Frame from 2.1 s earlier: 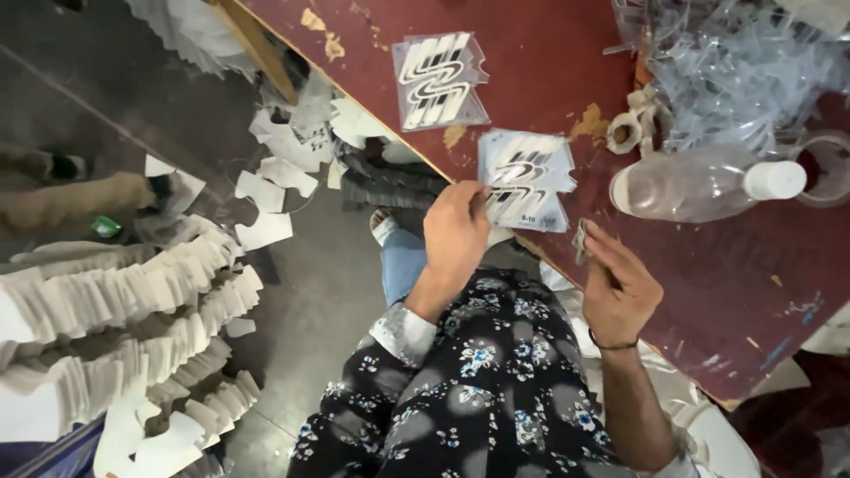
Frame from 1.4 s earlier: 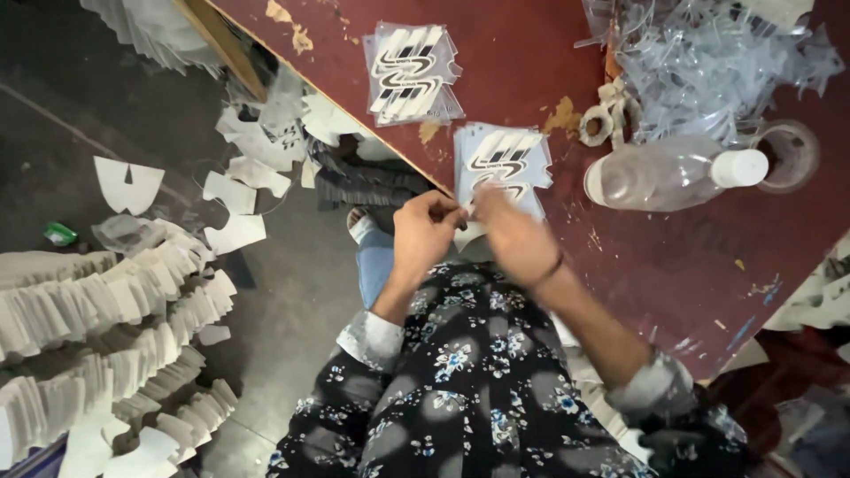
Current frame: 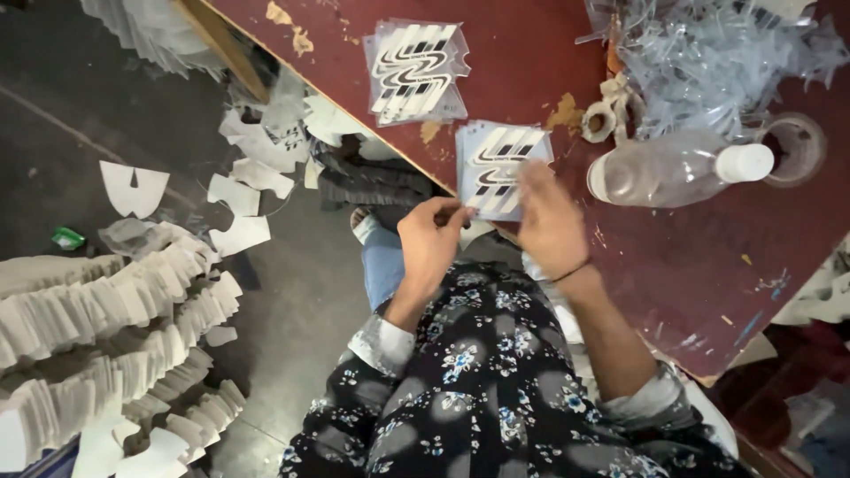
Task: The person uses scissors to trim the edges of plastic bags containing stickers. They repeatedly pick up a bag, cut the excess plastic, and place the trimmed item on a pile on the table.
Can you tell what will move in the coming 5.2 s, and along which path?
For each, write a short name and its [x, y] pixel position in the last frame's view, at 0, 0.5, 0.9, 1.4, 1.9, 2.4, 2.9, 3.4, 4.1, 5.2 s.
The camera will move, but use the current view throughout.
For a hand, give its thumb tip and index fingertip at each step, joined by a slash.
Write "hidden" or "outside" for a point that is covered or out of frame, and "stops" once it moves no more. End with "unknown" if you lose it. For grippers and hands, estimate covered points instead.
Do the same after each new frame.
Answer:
small grey wiping cloth: [533, 168] [515, 126] [530, 166] [551, 221] [555, 225] [552, 213] [548, 188] [517, 209] [478, 236] [464, 185]
clear sheet with striped stickers: [505, 170] [507, 175] [506, 168] [495, 107] [520, 150] [431, 73] [431, 73] [431, 73] [431, 73] hidden
clear sheet with striped stickers: hidden hidden hidden [506, 178] [506, 178] [506, 178] [514, 177] [497, 173] [507, 178] [420, 76]
left hand: [467, 208]/[460, 204] [468, 211]/[462, 210] [466, 205]/[461, 206] [449, 168]/[452, 166] [457, 176]/[457, 175] [441, 153]/[419, 142] [467, 208]/[458, 206] [464, 208]/[460, 211] [464, 207]/[460, 211] [460, 200]/[454, 194]
right hand: [529, 202]/[522, 176] [516, 170]/[504, 152] [510, 236]/[507, 216] [565, 231]/[556, 214] [564, 230]/[560, 215] [554, 234]/[562, 213] [550, 206]/[555, 187] [510, 172]/[499, 142] [502, 252]/[495, 230] [492, 191]/[463, 170]

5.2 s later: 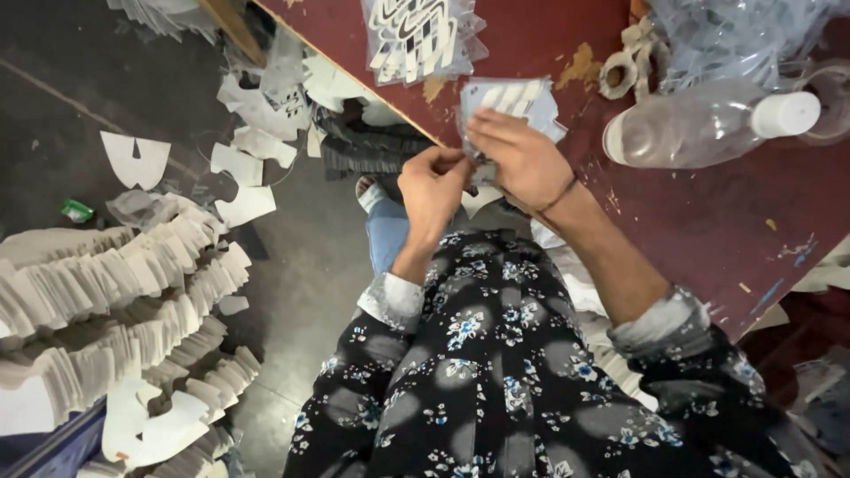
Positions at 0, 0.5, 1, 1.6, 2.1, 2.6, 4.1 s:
small grey wiping cloth: [473, 149] [482, 183] [492, 218] hidden hidden hidden [523, 111]
clear sheet with striped stickers: [510, 117] [511, 135] [515, 142] [425, 29] [425, 29] [425, 29] hidden
clear sheet with striped stickers: hidden hidden hidden [513, 134] [510, 141] [509, 137] [414, 18]
left hand: [468, 164]/[462, 159] [465, 170]/[464, 172] [462, 160]/[461, 160] [476, 182]/[465, 180] [474, 176]/[468, 181] [473, 179]/[468, 183] [466, 178]/[458, 179]
right hand: [502, 154]/[471, 132] [500, 149]/[480, 126] [528, 239]/[501, 214] [520, 194]/[503, 168] [537, 125]/[519, 97] [529, 177]/[515, 147] [526, 126]/[512, 104]

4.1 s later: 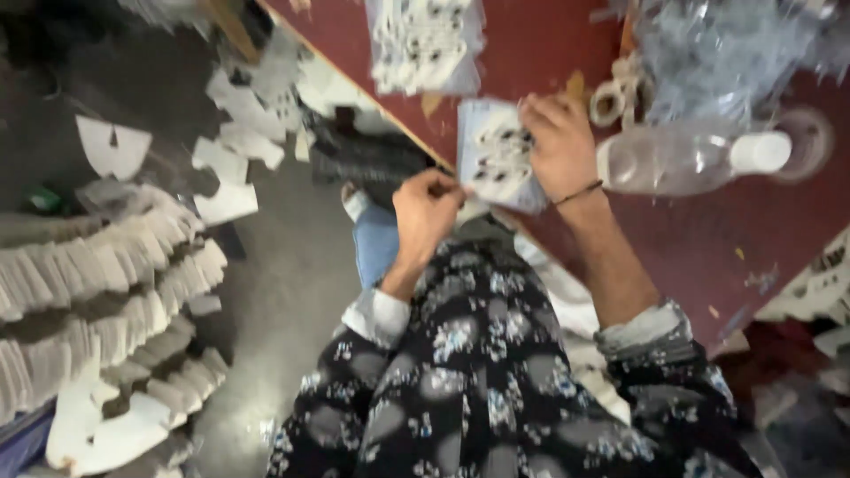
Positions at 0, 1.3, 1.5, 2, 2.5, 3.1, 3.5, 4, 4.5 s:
small grey wiping cloth: [526, 137] [535, 172] hidden hidden hidden [537, 179] [531, 155] [523, 178] [512, 208]
clear sheet with striped stickers: [503, 155] [445, 39] [445, 39] [445, 39] [445, 39] hidden hidden hidden hidden
clear sheet with striped stickers: hidden [510, 161] [516, 154] [503, 161] [512, 172] [423, 43] stops
left hand: [468, 196]/[460, 197] [469, 189]/[465, 184] [467, 186]/[462, 184] [465, 192]/[459, 190] [466, 194]/[461, 195] [455, 180]/[456, 175] [488, 193]/[480, 176] [489, 194]/[479, 182] [473, 189]/[456, 187]
right hand: [528, 151]/[516, 129] [545, 205]/[536, 178] [504, 214]/[485, 182] [513, 156]/[498, 134] [513, 242]/[496, 217] [549, 197]/[543, 173] [527, 167]/[516, 144] [550, 192]/[527, 171] [534, 227]/[517, 211]

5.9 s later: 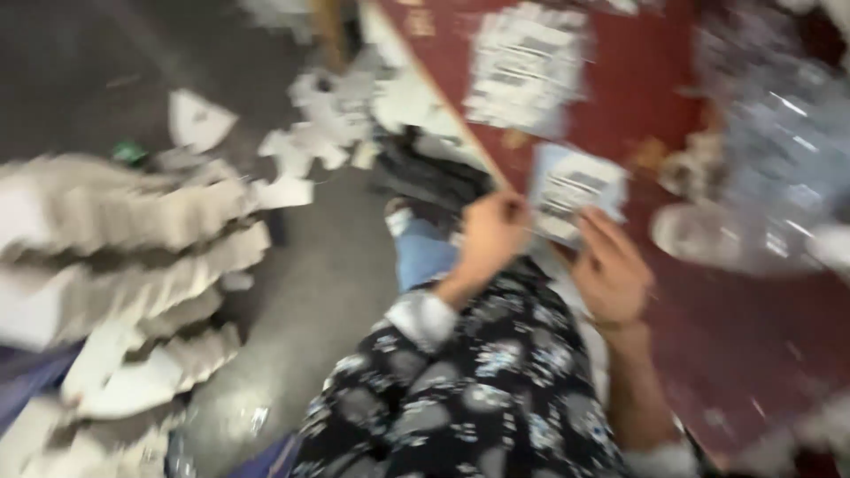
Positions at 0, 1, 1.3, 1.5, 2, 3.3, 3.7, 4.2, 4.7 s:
small grey wiping cloth: hidden hidden [557, 248] hidden hidden [589, 233] [568, 236] [545, 238] [551, 249]
clear sheet with striped stickers: [578, 194] [572, 197] [586, 193] [598, 101] [525, 67] hidden hidden hidden hidden
clear sheet with striped stickers: hidden hidden hidden [574, 198] [570, 189] [533, 57] stops
left hand: [525, 209]/[523, 203] [526, 215]/[524, 211] [536, 204]/[531, 200] [519, 136]/[518, 129] [521, 223]/[515, 214] [494, 138]/[486, 132] [523, 227]/[513, 216] [524, 220]/[513, 218] [519, 217]/[515, 213]
right hand: [588, 240]/[579, 216] [594, 228]/[591, 194] [574, 290]/[558, 253] [613, 273]/[601, 244] [547, 222]/[537, 199] [602, 259]/[594, 231] [559, 214]/[558, 186] [562, 252]/[555, 226] [569, 280]/[555, 251]

